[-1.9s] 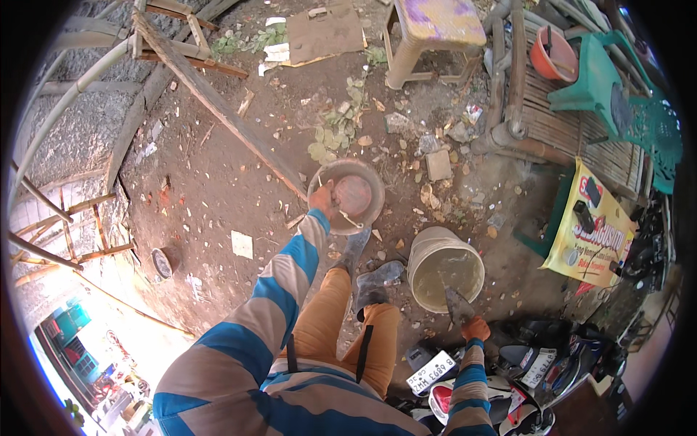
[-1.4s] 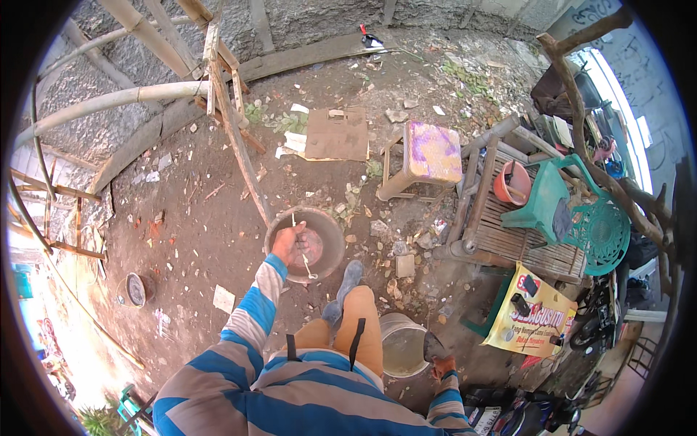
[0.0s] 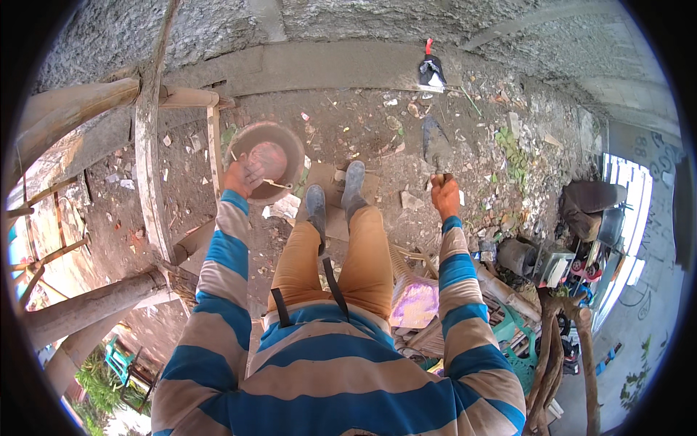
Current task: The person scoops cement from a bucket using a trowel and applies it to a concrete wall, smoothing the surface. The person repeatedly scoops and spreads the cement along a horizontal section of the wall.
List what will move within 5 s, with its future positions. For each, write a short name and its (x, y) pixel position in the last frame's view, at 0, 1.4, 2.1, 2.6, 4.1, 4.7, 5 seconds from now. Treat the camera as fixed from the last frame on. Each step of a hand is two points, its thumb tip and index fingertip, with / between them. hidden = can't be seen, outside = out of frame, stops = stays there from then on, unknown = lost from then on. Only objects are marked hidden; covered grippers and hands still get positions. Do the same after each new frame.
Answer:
dusty pink plastic bucket: (266, 162) (291, 114) (290, 118) (294, 114) (338, 110) (344, 104) (346, 102)
metal trowel with wooden handle: (437, 147) (412, 59) (404, 66) (410, 56) (379, 74) (373, 74) (367, 63)
left hand: (241, 153)/(250, 159) (245, 124)/(232, 124) (258, 137)/(253, 134) (262, 133)/(260, 130) (357, 97)/(345, 96) stops
right hand: (431, 176)/(438, 179) (431, 64)/(428, 57) (400, 82)/(407, 83) (407, 66)/(413, 69) (386, 91)/(390, 91) (380, 86)/(382, 82) (385, 77)/(386, 71)

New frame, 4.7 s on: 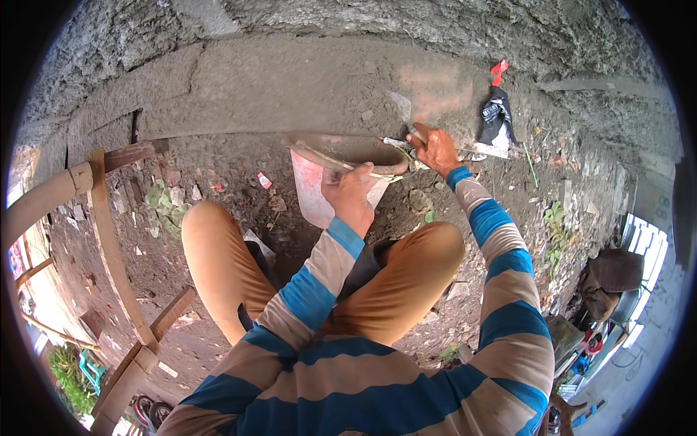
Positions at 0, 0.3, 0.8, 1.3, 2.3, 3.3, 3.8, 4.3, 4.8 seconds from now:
metal trowel with wooden handle: (402, 110) (394, 87) (387, 70) (389, 118) (417, 53) (375, 70) (357, 74) (414, 62) (371, 106)
left hand: (369, 164)/(347, 149) (360, 168)/(341, 154) (341, 168)/(327, 154) (340, 163)/(325, 153) (334, 167)/(321, 156) (329, 166)/(319, 157) stops
right hand: (413, 139)/(416, 128) (426, 123)/(428, 110) (403, 95)/(408, 88) (402, 135)/(400, 119) (432, 79)/(439, 76) (389, 85)/(389, 73) (372, 90)/(369, 78) (425, 90)/(432, 86) (392, 132)/(394, 121)

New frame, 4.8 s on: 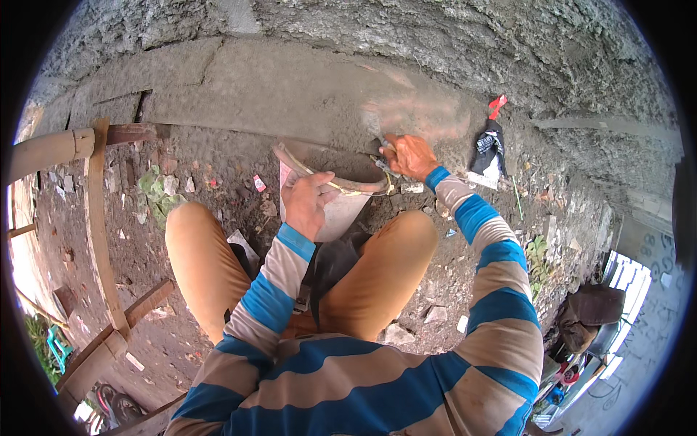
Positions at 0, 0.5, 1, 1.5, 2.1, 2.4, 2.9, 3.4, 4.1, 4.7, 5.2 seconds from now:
dusty pink plastic bucket: (332, 185) (334, 186) (331, 185) (322, 189) (301, 182) (311, 190) (298, 190) (269, 183) stops
metal trowel with wooden handle: (372, 125) (410, 87) (389, 91) (379, 99) (345, 113) (358, 112) (370, 85) (329, 74) (326, 104) (321, 93) (356, 102)
left hand: (326, 176)/(317, 166) (325, 174)/(317, 165) (321, 173)/(312, 163) (308, 179)/(303, 172) (275, 159)/(275, 157) (293, 169)/(291, 165) (274, 181)/(274, 178) (244, 167)/(243, 166) (252, 158)/(247, 156) (259, 161)/(254, 153) (260, 160)/(256, 155)
right hand: (389, 152)/(392, 142) (413, 112)/(422, 111) (397, 117)/(405, 116) (398, 129)/(401, 124) (367, 140)/(364, 130) (399, 143)/(393, 130) (397, 116)/(395, 105) (355, 97)/(355, 94) (350, 126)/(344, 116) (357, 121)/(353, 111) (387, 136)/(383, 126)

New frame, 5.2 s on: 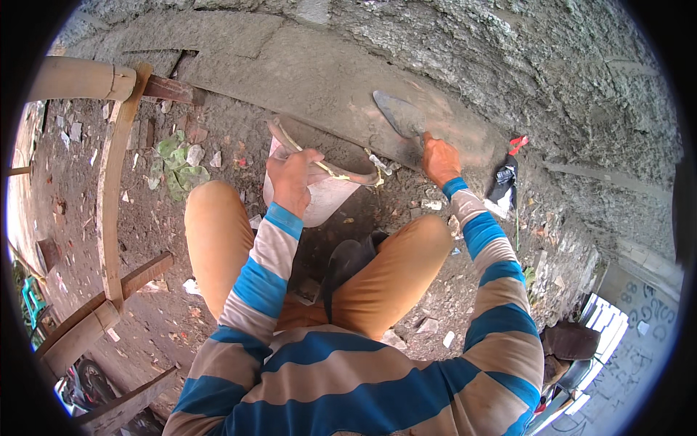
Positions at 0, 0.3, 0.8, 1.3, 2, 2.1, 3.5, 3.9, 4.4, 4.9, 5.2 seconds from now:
dusty pink plastic bucket: (320, 173) (317, 173) (319, 174) (317, 173) (320, 176) (317, 175) (318, 177) (302, 173) (299, 171) (295, 177) (296, 176)
metal trowel with wooden handle: (400, 116) (391, 99) (391, 83) (394, 85) (405, 96) (391, 95) (383, 100) (373, 93) (360, 74) (374, 102) (353, 96)
left hand: (311, 151)/(306, 145) (310, 154)/(303, 148) (310, 151)/(302, 146) (305, 153)/(300, 148) (312, 152)/(305, 145) (311, 152)/(304, 145) (307, 153)/(302, 149) (278, 161)/(276, 159) (274, 146)/(269, 146) (279, 156)/(273, 154) (283, 155)/(277, 153)
right hand: (422, 153)/(420, 142) (416, 138)/(415, 127) (399, 106)/(400, 105) (417, 114)/(417, 111) (410, 118)/(411, 113) (403, 122)/(404, 116) (411, 132)/(409, 124) (405, 122)/(402, 115) (369, 102)/(372, 94) (382, 130)/(383, 125) (359, 123)/(359, 122)

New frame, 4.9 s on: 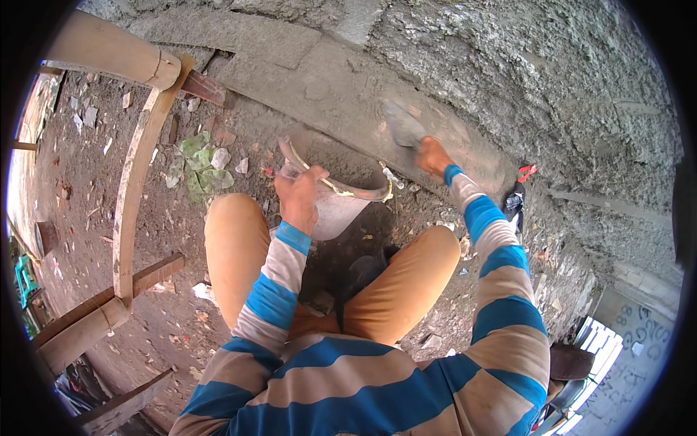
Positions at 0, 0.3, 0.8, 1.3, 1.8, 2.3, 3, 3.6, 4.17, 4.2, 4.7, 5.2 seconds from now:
metal trowel with wooden handle: (404, 124) (385, 117) (376, 116) (363, 115) (355, 115) (339, 77) (395, 103) (378, 104) (383, 114) (397, 106) (386, 84) (388, 99)
right hand: (410, 151)/(410, 147) (388, 143)/(388, 142) (378, 134)/(379, 130) (365, 127)/(365, 123) (354, 129)/(352, 112) (361, 114)/(361, 96) (401, 129)/(401, 128) (376, 117)/(377, 116) (420, 144)/(419, 139) (424, 140)/(424, 137) (406, 115)/(407, 114) (404, 125)/(405, 111)

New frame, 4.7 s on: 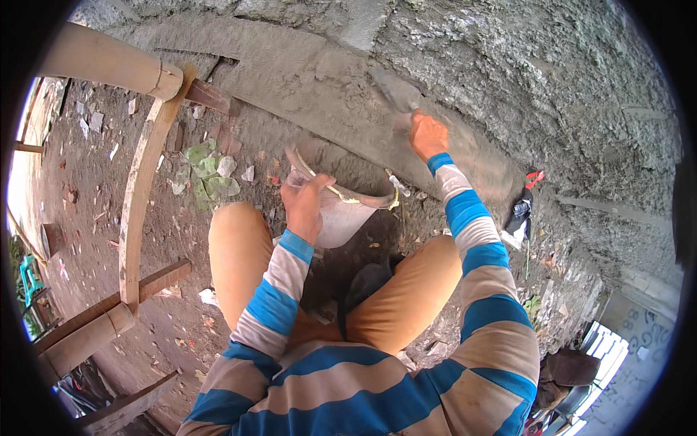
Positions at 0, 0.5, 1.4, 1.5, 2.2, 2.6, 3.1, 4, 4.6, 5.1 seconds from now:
metal trowel with wooden handle: (397, 92) (400, 107) (368, 91) (368, 95) (389, 110) (407, 93) (385, 104) (377, 82) (355, 107) (403, 92)
left hand: (325, 177)/(317, 176) (323, 179)/(317, 175) (327, 182)/(319, 177) (328, 182)/(319, 176) (332, 179)/(326, 174) (319, 172)/(313, 171) (310, 168)/(305, 165) (317, 169)/(312, 166) (314, 168)/(309, 165) (332, 172)/(324, 168)
right hand: (417, 124)/(418, 122) (415, 134)/(417, 119) (365, 104)/(367, 100) (368, 107)/(370, 96) (412, 144)/(412, 126) (427, 119)/(428, 119) (419, 127)/(415, 120) (409, 110)/(407, 103) (396, 134)/(390, 125) (432, 122)/(431, 116)

